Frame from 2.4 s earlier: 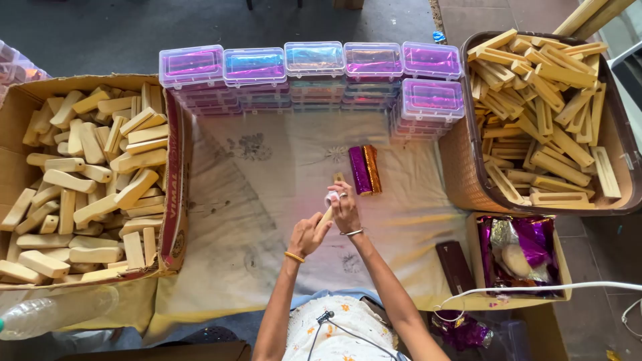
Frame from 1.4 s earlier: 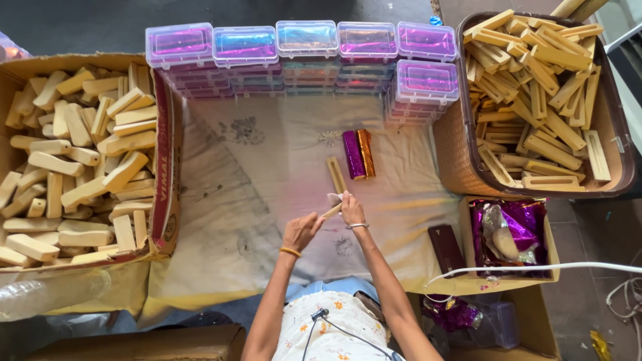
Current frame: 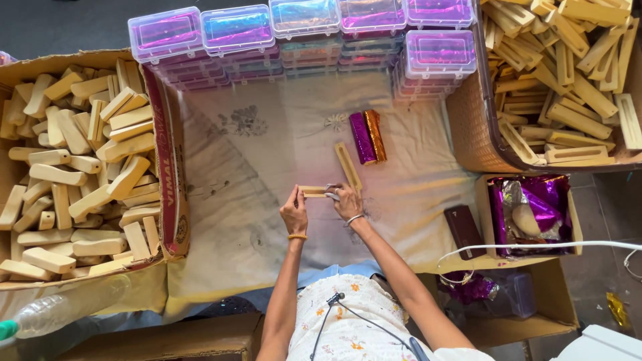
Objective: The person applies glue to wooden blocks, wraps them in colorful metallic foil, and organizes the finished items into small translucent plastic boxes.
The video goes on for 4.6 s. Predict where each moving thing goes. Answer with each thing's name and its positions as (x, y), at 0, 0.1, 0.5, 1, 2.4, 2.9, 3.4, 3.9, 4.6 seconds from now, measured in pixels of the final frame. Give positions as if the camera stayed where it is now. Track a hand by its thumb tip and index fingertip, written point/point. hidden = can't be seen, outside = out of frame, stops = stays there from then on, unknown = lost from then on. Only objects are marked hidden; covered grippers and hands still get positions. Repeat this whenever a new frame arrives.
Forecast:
small white cloth: (332, 194) (337, 192) (328, 195) (336, 187) (330, 188) (304, 201) (332, 189) (312, 191) (333, 183)
left hand: (301, 190)/(296, 184) (304, 190)/(298, 184) (310, 187)/(307, 186) (307, 189)/(304, 186) (295, 193)/(296, 191) (297, 193)/(296, 191) (293, 196)/(294, 195) (294, 191)/(305, 192) (296, 192)/(308, 195)
right hand: (331, 194)/(325, 190) (338, 196)/(332, 191) (327, 194)/(325, 189) (346, 194)/(330, 183) (335, 190)/(328, 188) (311, 200)/(307, 195) (339, 190)/(333, 185) (307, 207)/(311, 186) (315, 197)/(328, 175)

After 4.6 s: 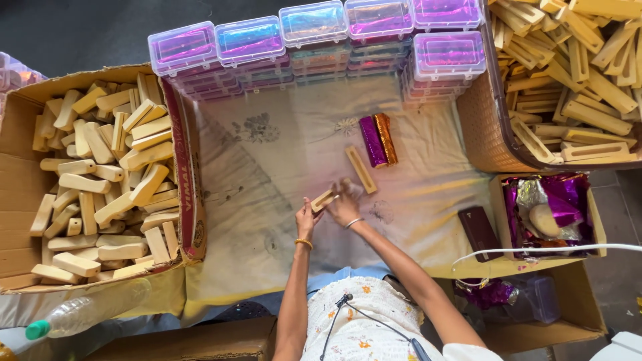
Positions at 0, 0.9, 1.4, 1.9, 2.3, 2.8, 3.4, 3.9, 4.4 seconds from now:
grooved wooden block: (325, 199) (306, 180) (299, 184) stops
grooved wooden block: (361, 169) (350, 173) (337, 200) (345, 204) (339, 199) (342, 199) (338, 200) stops
small white cloth: (341, 188) (372, 181) (365, 193) (365, 190) (362, 195) (360, 184) (352, 194) (326, 193) (333, 193)
left hand: (305, 197)/(317, 200) (313, 200)/(311, 195) (331, 209)/(317, 193) (329, 207)/(321, 204) (321, 202)/(320, 197) (323, 204)/(324, 201) (320, 203)/(319, 199) (319, 197)/(317, 191) (321, 197)/(318, 190)
right hand: (324, 202)/(336, 180) (368, 191)/(362, 184) (360, 203)/(357, 197) (370, 186)/(375, 179) (371, 189)/(371, 192) (368, 192)/(366, 186) (359, 201)/(356, 195) (327, 206)/(331, 196) (334, 198)/(340, 194)

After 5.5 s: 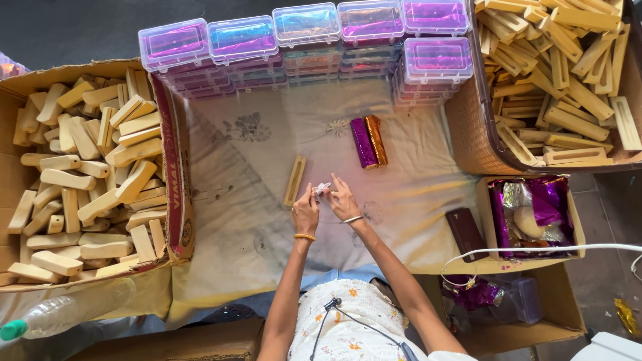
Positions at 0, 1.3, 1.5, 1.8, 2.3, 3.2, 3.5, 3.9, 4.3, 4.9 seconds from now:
small white cloth: (322, 189) (337, 187) (312, 193) (337, 189) (313, 192) (300, 191) (333, 184) (311, 190) (330, 199) (333, 199)
left hand: (314, 192)/(310, 183) (310, 191)/(308, 184) (306, 189)/(306, 187) (306, 194)/(304, 187) (302, 189)/(310, 192) (295, 190)/(306, 195) (301, 197)/(299, 184) (307, 197)/(302, 177) (309, 198)/(310, 189) (306, 189)/(315, 192)
right hand: (324, 193)/(328, 195) (334, 192)/(335, 184) (311, 209)/(310, 187) (332, 198)/(334, 178) (309, 205)/(310, 186) (306, 205)/(300, 186) (336, 187)/(331, 175) (316, 191)/(313, 178) (336, 193)/(330, 183) (333, 202)/(329, 196)

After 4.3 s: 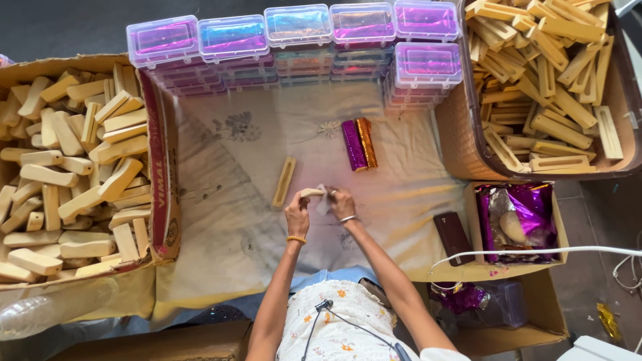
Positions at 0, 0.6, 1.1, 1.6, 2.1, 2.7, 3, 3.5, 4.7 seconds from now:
grooved wooden block: (313, 193) (315, 199) (315, 200) (317, 195) (314, 199) (327, 195) (324, 198) (320, 194) (340, 203)
small white cloth: (324, 201) (327, 200) (321, 191) (330, 192) (323, 192) (316, 193) (337, 186) (309, 194) (300, 194)
left hand: (304, 199)/(305, 190) (301, 190)/(309, 193) (304, 188)/(296, 184) (298, 187)/(307, 194) (296, 190)/(308, 199) (307, 198)/(312, 202) (312, 203)/(314, 203) (303, 201)/(309, 202) (302, 191)/(314, 208)
right hand: (330, 195)/(325, 185) (327, 204)/(323, 197) (315, 201)/(315, 184) (334, 199)/(330, 185) (322, 202)/(322, 185) (322, 198)/(316, 190) (343, 192)/(335, 181) (324, 206)/(310, 192) (309, 201)/(304, 190)

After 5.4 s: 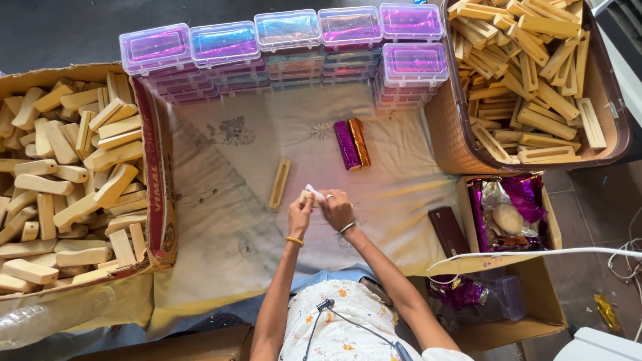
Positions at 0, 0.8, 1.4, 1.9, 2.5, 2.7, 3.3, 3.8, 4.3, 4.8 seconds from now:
grooved wooden block: (306, 198) (285, 202) (305, 201) (303, 200) (296, 199) (310, 205) (288, 195) (289, 194) (285, 190) (309, 207)
small white cloth: (314, 194) (308, 204) (315, 203) (316, 202) (318, 209) (319, 198) (313, 202) (295, 190) (298, 208) (308, 178)
left hand: (311, 194)/(313, 200) (266, 188)/(264, 181) (294, 186)/(301, 177) (290, 186)/(296, 176) (282, 184)/(287, 175) (301, 188)/(306, 179) (270, 181)/(275, 173) (272, 183)/(278, 174) (268, 182)/(272, 173) (288, 191)/(306, 184)
right hand: (320, 197)/(323, 199) (309, 199)/(312, 198) (306, 200)/(314, 195) (310, 199)/(308, 190) (310, 217)/(306, 207) (311, 202)/(309, 192) (313, 206)/(316, 199) (294, 228)/(292, 198) (313, 214)/(305, 207) (297, 203)/(301, 175)

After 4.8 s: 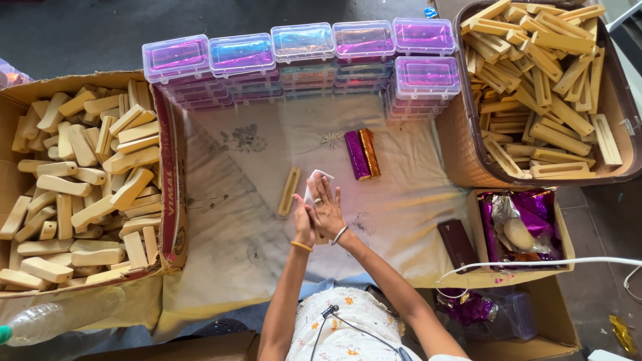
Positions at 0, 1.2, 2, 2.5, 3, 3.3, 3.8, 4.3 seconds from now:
grooved wooden block: (316, 213) (286, 200) (291, 193) (281, 207) (279, 202) (292, 190) (315, 177) (306, 182)
small white cloth: (316, 183) (305, 214) (301, 217) (300, 222) (309, 215) (314, 213) (305, 193) (316, 185)
left hand: (295, 196)/(314, 190) (275, 194)/(270, 185) (285, 191)/(286, 181) (262, 200)/(269, 186) (284, 203)/(273, 191) (303, 198)/(292, 186) (278, 201)/(307, 190) (300, 199)/(312, 212)
right hand: (304, 207)/(309, 180) (310, 216)/(307, 205) (309, 212)/(306, 200) (304, 222)/(305, 204) (313, 211)/(307, 208) (313, 213)/(310, 207) (302, 216)/(298, 194) (309, 206)/(307, 183)

